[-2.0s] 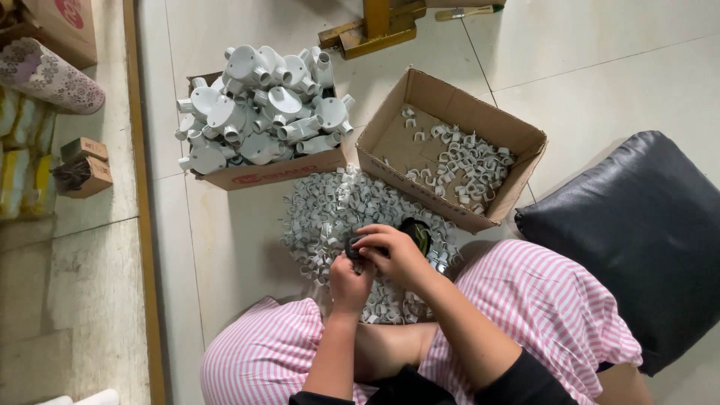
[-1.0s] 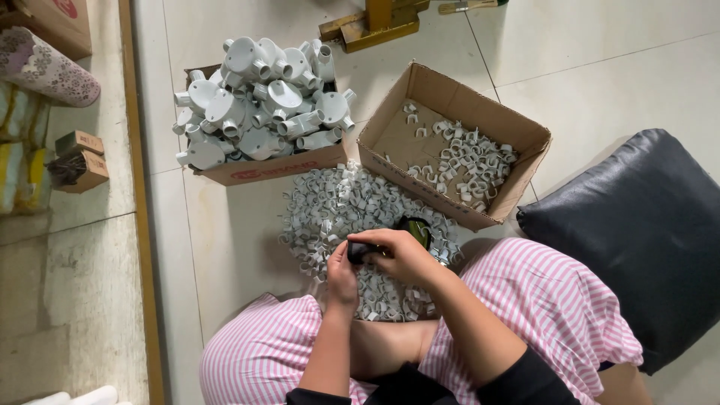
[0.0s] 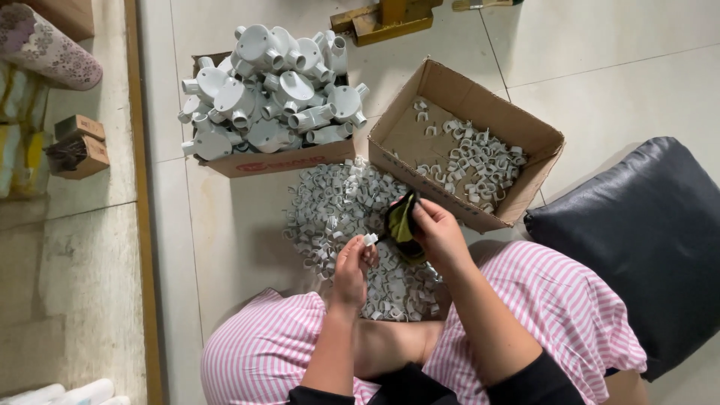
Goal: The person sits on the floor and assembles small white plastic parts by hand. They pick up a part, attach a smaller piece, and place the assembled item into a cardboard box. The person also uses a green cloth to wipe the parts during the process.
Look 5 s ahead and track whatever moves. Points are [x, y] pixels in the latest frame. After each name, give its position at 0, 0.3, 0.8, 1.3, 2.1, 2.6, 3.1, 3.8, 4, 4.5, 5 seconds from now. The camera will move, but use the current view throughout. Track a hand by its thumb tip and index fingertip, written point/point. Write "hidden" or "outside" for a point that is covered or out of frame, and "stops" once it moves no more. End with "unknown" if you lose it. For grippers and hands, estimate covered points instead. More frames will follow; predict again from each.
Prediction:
green and black cloth: [403, 227] [419, 229] [403, 244] [408, 246] [475, 208] [470, 209] [449, 233] [416, 230] [450, 234] stops
small white plastic clip: [370, 240] [372, 240] [375, 240] [415, 189] hidden hidden hidden hidden hidden hidden hidden
small white plastic clip: hidden hidden hidden hidden hidden [367, 246] [374, 239] stops
left hand: [362, 239]/[365, 257] [369, 237]/[374, 250] [362, 238]/[374, 246] [410, 195]/[412, 194] [367, 287]/[332, 245] [369, 250]/[370, 238] [374, 245]/[370, 238] [377, 245]/[371, 247] [377, 249]/[373, 249] [384, 251]/[374, 246] [378, 244]/[365, 240]
right hand: [409, 205]/[401, 196] [374, 250]/[365, 232] [405, 239]/[398, 227] [423, 242]/[416, 236] [540, 190]/[536, 174] [499, 181]/[482, 180] [385, 235]/[379, 226] [412, 205]/[405, 197] [389, 234]/[378, 233] [386, 242]/[380, 231] [385, 242]/[373, 228]

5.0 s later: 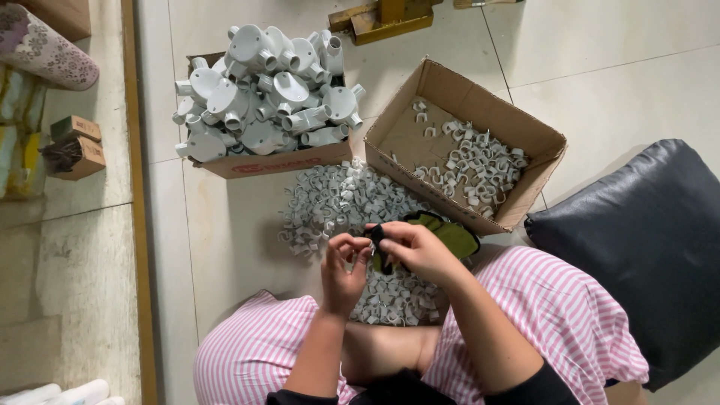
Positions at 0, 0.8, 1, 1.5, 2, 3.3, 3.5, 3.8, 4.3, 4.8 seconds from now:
green and black cloth: [443, 237] [451, 241] [449, 239] [448, 250] [429, 220] [442, 247] [440, 247] [436, 247] [439, 251] [443, 254]
left hand: [371, 248]/[357, 243] [363, 240]/[362, 239] [351, 237]/[352, 235] [369, 248]/[365, 244] [363, 248]/[361, 241] [375, 243]/[381, 254] [372, 244]/[376, 258] [359, 239]/[365, 260] [370, 253]/[370, 266] [380, 271]/[371, 280]
right hand: [377, 245]/[365, 231] [395, 229]/[389, 222] [383, 236]/[375, 228] [378, 244]/[383, 243] [464, 189]/[461, 194] [379, 231]/[390, 231] [375, 236]/[380, 236] [374, 246]/[374, 238] [383, 253]/[369, 230] [378, 262]/[382, 248]

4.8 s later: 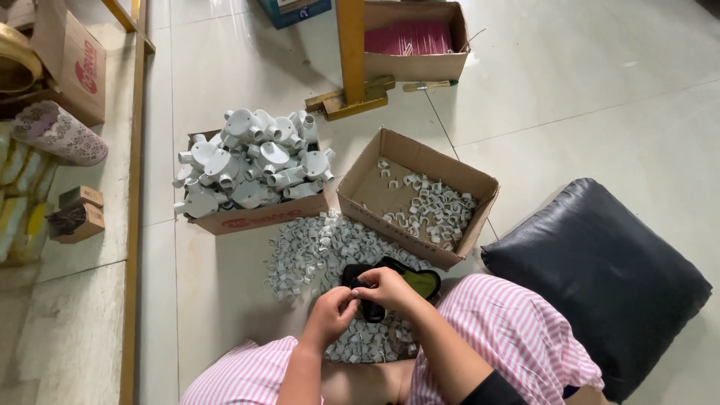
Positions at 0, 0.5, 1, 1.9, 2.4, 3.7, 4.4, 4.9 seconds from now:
green and black cloth: [409, 282] [411, 286] [411, 285] [402, 276] [394, 257] [408, 284] stops
left hand: [355, 302]/[348, 310] [361, 307]/[356, 314] [356, 300]/[350, 304] [344, 278]/[345, 285] [339, 298]/[335, 296] [354, 288]/[356, 292] [347, 284]/[351, 283] [354, 288]/[354, 277]
right hand: [353, 293]/[357, 282] [366, 293]/[359, 291] [358, 292]/[365, 292] [352, 290]/[357, 292] [417, 221]/[412, 216] [360, 274]/[365, 285] [363, 259]/[363, 276] [359, 271]/[356, 273]

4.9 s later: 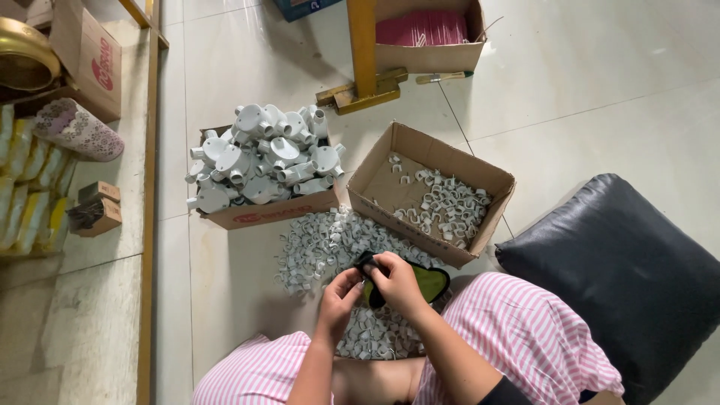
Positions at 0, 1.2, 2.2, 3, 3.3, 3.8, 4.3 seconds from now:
green and black cloth: [419, 281] [418, 279] [405, 249] [392, 261] [412, 272] [413, 273] [383, 265]
small white plastic clip: hidden hidden hidden [330, 276] [348, 272] [351, 270] [350, 265]
left hand: [362, 284]/[363, 272] [349, 273]/[352, 275] [337, 298]/[330, 285] [338, 277]/[330, 268] [347, 273]/[340, 262] [364, 282]/[350, 269] [352, 271]/[340, 265]
right hand: [367, 267]/[365, 269] [373, 264]/[367, 263] [421, 212]/[423, 221] [395, 235]/[385, 234] [362, 265]/[353, 255] [361, 273]/[353, 262] [378, 244]/[369, 232]

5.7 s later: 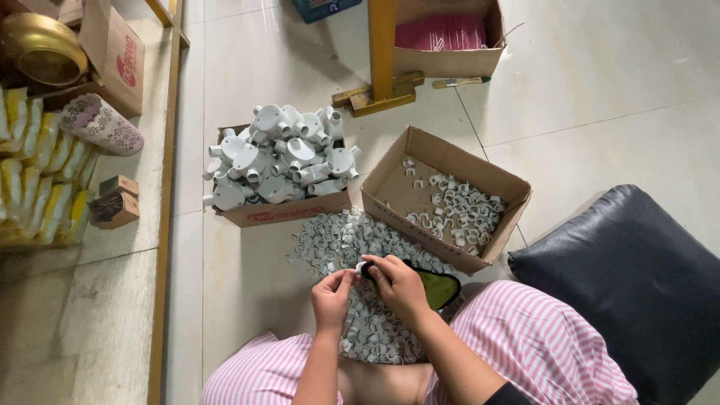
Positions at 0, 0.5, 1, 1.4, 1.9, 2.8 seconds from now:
green and black cloth: [430, 287] [428, 286] [414, 284] [431, 283] [434, 281] [407, 263]
left hand: [352, 270]/[354, 270] [364, 278]/[365, 275] [363, 279]/[365, 276] [353, 273]/[355, 270] [361, 271]/[358, 260] [364, 282]/[360, 272]
right hand: [373, 267]/[365, 258] [381, 257]/[378, 269] [385, 258]/[373, 258] [374, 270]/[364, 268] [373, 268]/[372, 260] [413, 239]/[407, 228]

